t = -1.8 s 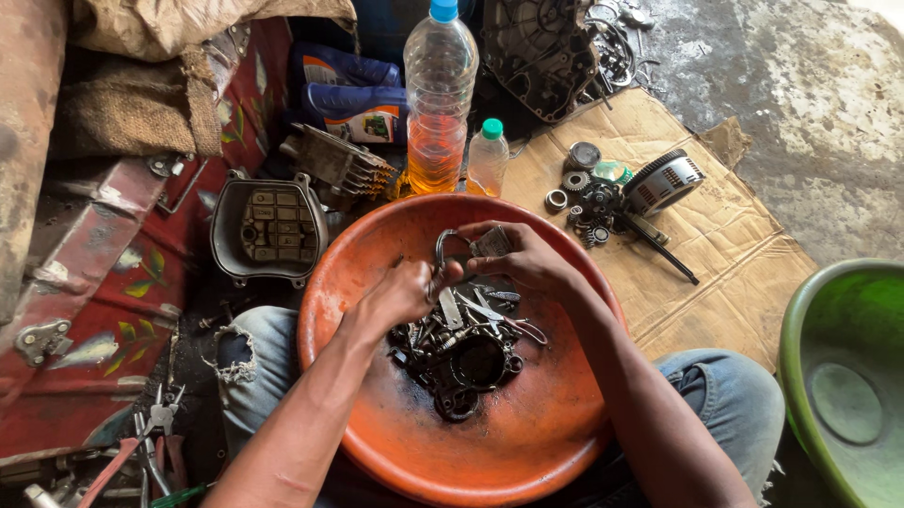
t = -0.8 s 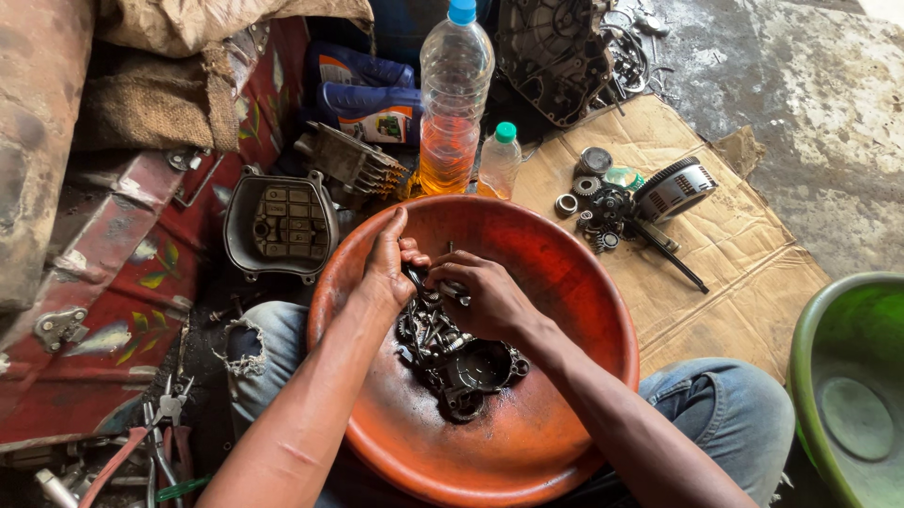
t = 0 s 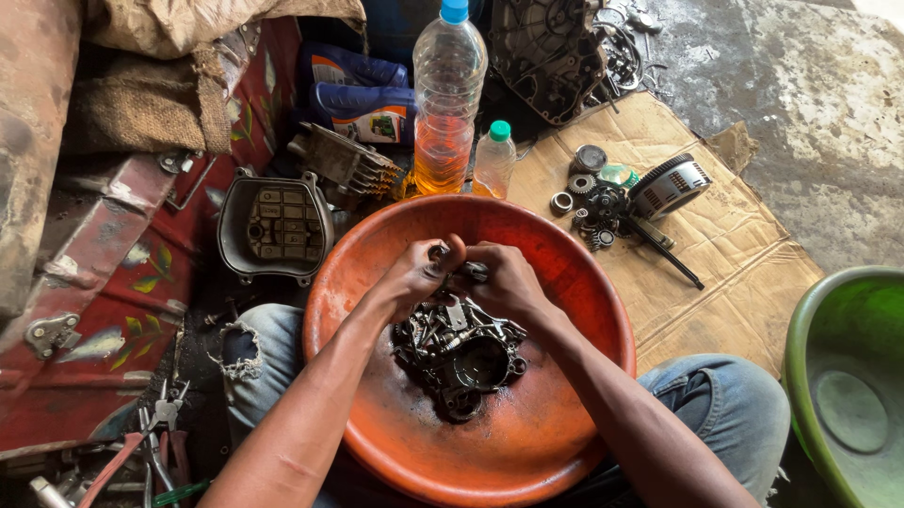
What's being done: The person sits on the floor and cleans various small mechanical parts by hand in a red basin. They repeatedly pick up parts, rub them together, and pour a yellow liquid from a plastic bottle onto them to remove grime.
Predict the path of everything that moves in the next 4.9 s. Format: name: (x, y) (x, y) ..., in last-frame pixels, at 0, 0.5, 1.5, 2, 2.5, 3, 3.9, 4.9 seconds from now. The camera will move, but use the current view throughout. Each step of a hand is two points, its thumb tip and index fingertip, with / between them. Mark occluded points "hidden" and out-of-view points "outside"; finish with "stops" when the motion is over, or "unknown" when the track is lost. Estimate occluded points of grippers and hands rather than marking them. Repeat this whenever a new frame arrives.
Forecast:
dark metal chain loop: (439, 257) (427, 249) (460, 286) (416, 273) (420, 281) hidden hidden hidden
small flat metal-banded brush: (475, 270) (496, 239) (462, 246) (528, 337) (528, 345) stops
left hand: (451, 250)/(457, 269) (449, 238)/(453, 246) (470, 267)/(477, 269) (407, 230)/(404, 254) (406, 243)/(417, 259) (468, 234)/(487, 252) (465, 245)/(492, 243) (463, 252)/(485, 255)
right hand: (453, 281)/(447, 265) (478, 256)/(484, 241) (456, 258)/(444, 246) (499, 301)/(507, 305) (443, 237)/(433, 251) (473, 229)/(473, 209) (487, 236)/(466, 236) (474, 238)/(456, 246)

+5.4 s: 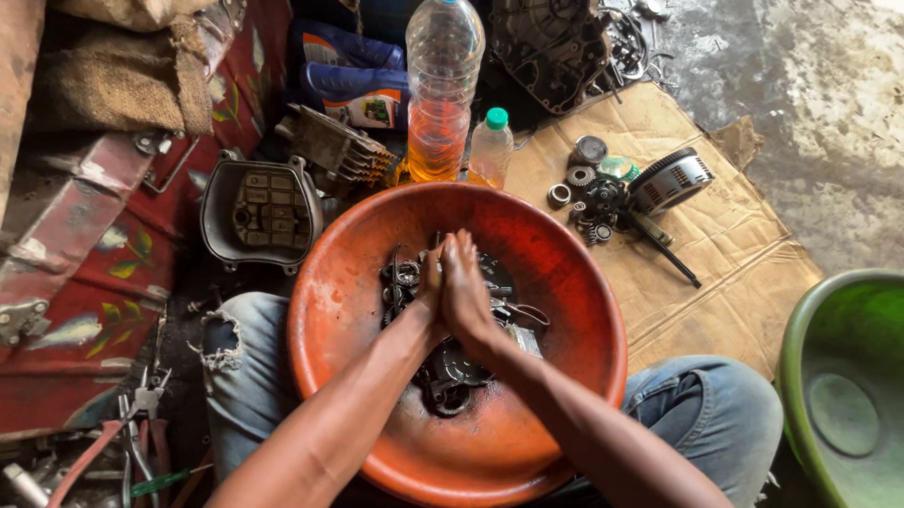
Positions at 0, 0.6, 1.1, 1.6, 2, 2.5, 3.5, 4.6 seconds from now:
small plastic bottle with green cap: (490, 150) (490, 150) (490, 150) (490, 150) (490, 150) (474, 156) (517, 208) (513, 215)
dark metal chain loop: hidden hidden (451, 271) (437, 263) (409, 270) (424, 270) (453, 288) (456, 287)
left hand: (455, 237)/(485, 239) (411, 265)/(447, 229) (455, 220)/(467, 240) (447, 231)/(450, 235) (389, 214)/(408, 250) (428, 240)/(428, 239) (462, 245)/(462, 265) (458, 246)/(465, 248)
right hand: (469, 236)/(475, 224) (460, 238)/(455, 232) (480, 213)/(470, 233) (487, 266)/(464, 253) (528, 165)/(470, 189) (480, 185)/(468, 186) (502, 205)/(498, 203) (501, 213)/(499, 219)

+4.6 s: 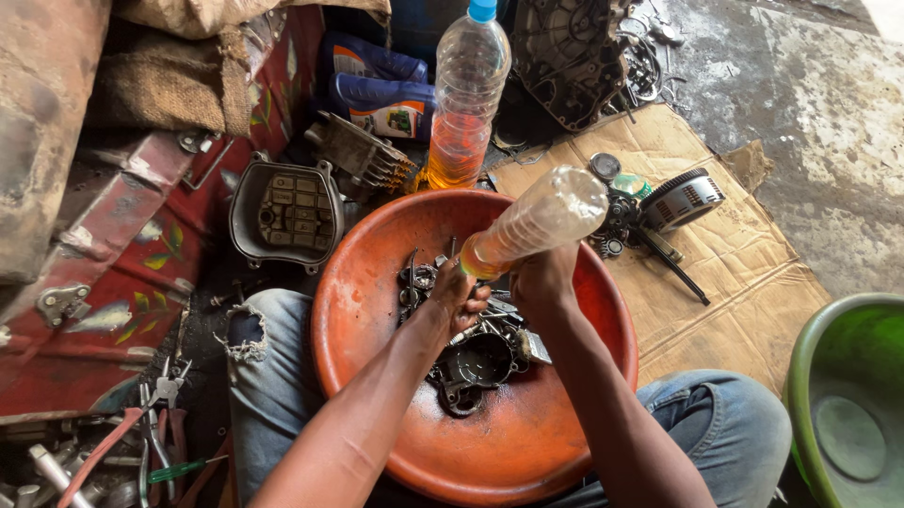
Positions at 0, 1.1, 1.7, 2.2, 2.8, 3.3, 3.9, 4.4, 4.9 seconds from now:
small plastic bottle with green cap: (537, 223) (553, 211) (572, 214) (549, 220) (551, 216) (542, 206) (509, 154) stops
dark metal chain loop: (473, 294) (484, 291) (479, 269) (470, 282) (465, 287) (468, 284) (454, 252) (446, 209) (485, 218)
left hand: (476, 253)/(483, 256) (511, 291)/(515, 241) (490, 262)/(499, 254) (473, 226)/(495, 256) (453, 237)/(469, 261) (465, 231)/(478, 245) (463, 257)/(468, 241) (459, 221)/(447, 175) (499, 238)/(494, 223)
right hand: (523, 222)/(521, 227) (536, 214)/(539, 223) (549, 217)/(548, 228) (530, 220)/(532, 227) (523, 225)/(526, 223) (527, 216)/(530, 201) (530, 158)/(500, 166) (494, 268)/(488, 266) (504, 301)/(518, 289)

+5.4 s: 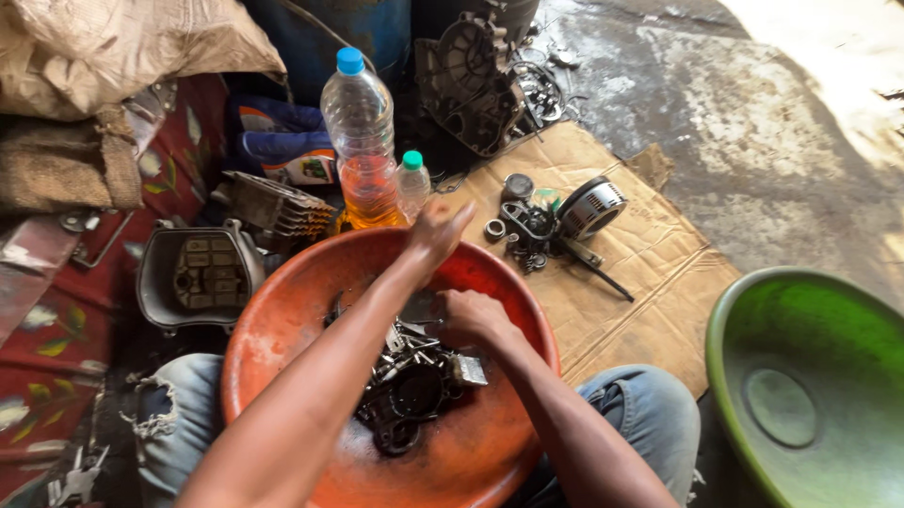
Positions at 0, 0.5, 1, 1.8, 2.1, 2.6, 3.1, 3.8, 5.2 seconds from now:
left hand: (469, 208)/(449, 210) (363, 341)/(377, 325) (366, 296)/(367, 283) (387, 310)/(390, 283) (377, 322)/(386, 275) (374, 285)/(389, 291) (332, 271)/(396, 278) (344, 260)/(396, 272) (353, 255)/(406, 284)
right hand: (428, 331)/(434, 310) (423, 330)/(427, 303) (433, 336)/(433, 320) (420, 311)/(422, 304) (432, 301)/(443, 293) (392, 281)/(387, 299) (353, 353)/(364, 306) (384, 331)/(376, 296) (398, 307)/(394, 295)

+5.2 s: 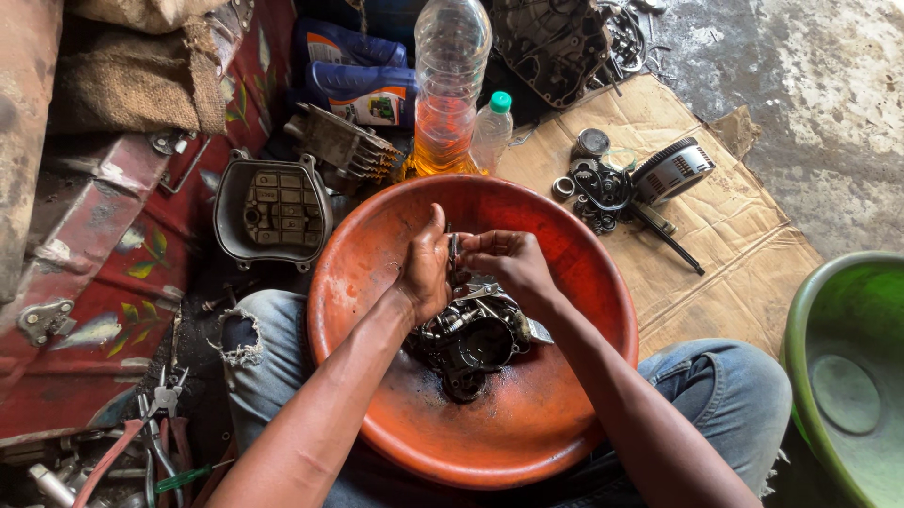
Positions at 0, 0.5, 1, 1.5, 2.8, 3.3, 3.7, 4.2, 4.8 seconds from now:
small flat metal-banded brush: (537, 330) (537, 330) (537, 330) (537, 330) (537, 330) (535, 330) (516, 314) (491, 292) (459, 265)
left hand: (431, 202)/(479, 237) (453, 218)/(470, 223) (458, 222)/(458, 221) (424, 208)/(465, 234) (450, 245)/(446, 229) (438, 225)/(460, 231) (449, 228)/(477, 237) (432, 231)/(466, 239) (416, 211)/(467, 243)
right hand: (469, 259)/(465, 247) (461, 268)/(488, 239) (473, 257)/(487, 231) (469, 268)/(477, 241) (520, 272)/(528, 276) (520, 335)/(539, 283) (500, 270)/(494, 250) (457, 262)/(459, 249) (460, 270)/(460, 259)

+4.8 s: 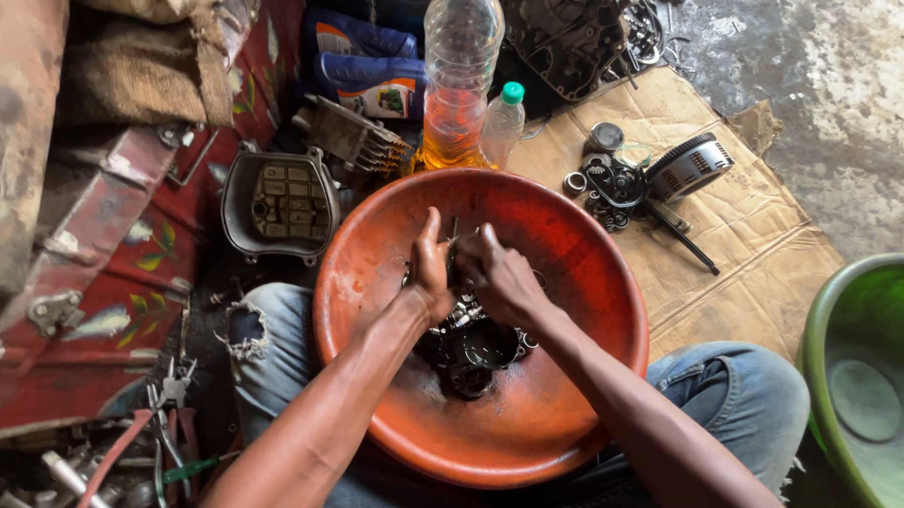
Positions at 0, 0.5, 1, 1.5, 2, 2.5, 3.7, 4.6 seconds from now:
small flat metal-banded brush: (466, 262) (465, 263) (465, 260) (467, 258) (470, 255) (514, 251) (469, 253) (472, 246)
left hand: (424, 208)/(475, 240) (422, 201)/(482, 241) (450, 221)/(475, 225) (448, 230)/(460, 224) (439, 238)/(450, 228) (423, 216)/(468, 236) (436, 219)/(475, 232) (446, 226)/(467, 222)
right hand: (467, 267)/(467, 257) (463, 266)/(465, 250) (459, 274)/(476, 244) (463, 266)/(469, 252) (466, 268)/(478, 254) (519, 254)/(529, 243) (460, 263)/(473, 256) (467, 252)/(478, 249)

